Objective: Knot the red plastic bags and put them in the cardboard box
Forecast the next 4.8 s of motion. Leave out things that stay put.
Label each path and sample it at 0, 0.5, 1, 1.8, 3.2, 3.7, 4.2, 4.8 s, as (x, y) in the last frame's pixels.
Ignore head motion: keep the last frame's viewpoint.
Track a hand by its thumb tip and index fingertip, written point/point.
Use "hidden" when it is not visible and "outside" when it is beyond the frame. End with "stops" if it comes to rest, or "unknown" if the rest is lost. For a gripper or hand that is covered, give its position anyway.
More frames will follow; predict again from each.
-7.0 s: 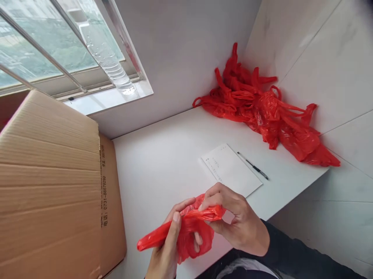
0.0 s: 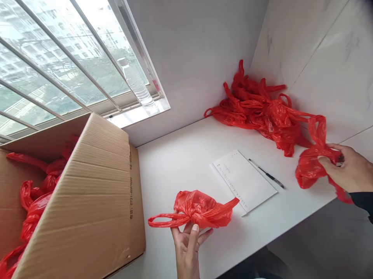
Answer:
red plastic bag: (199, 209) (196, 210) (202, 208) (198, 213) (197, 214) (194, 223) (198, 218) (196, 217)
red plastic bag: (315, 164) (289, 157) stops
left hand: (194, 221)/(176, 207) (195, 231)/(191, 213) (183, 223)/(183, 216) (182, 212)/(182, 207) (162, 228)/(170, 232) (178, 243)/(172, 244) (160, 240)/(170, 240) (150, 229)/(169, 234)
right hand: (318, 158)/(325, 148) (210, 220)/(204, 220) (224, 202)/(221, 201) (211, 200)/(209, 195) (225, 189)/(219, 189) (215, 204)/(213, 211) (222, 198)/(213, 197) (227, 182)/(227, 202)

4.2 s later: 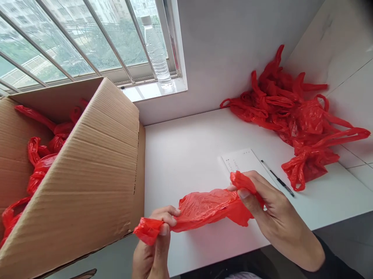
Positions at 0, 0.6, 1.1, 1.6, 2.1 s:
red plastic bag: (209, 208) (206, 206) (204, 221) (198, 239) (201, 216)
left hand: (165, 222)/(173, 224) (154, 209)/(174, 218) (179, 202)/(195, 203) (185, 213)/(205, 224) (201, 213)/(194, 214)
right hand: (240, 192)/(228, 190) (244, 176)/(241, 197) unknown

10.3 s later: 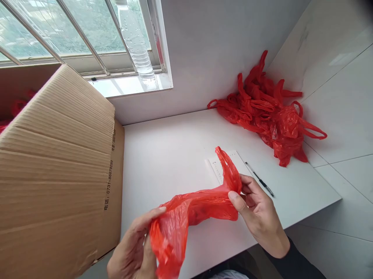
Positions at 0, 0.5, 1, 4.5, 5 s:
red plastic bag: (195, 211) (191, 225) (180, 232) hidden (186, 246)
right hand: (232, 193)/(230, 184) (240, 202)/(242, 190) (197, 228)/(183, 228) unknown

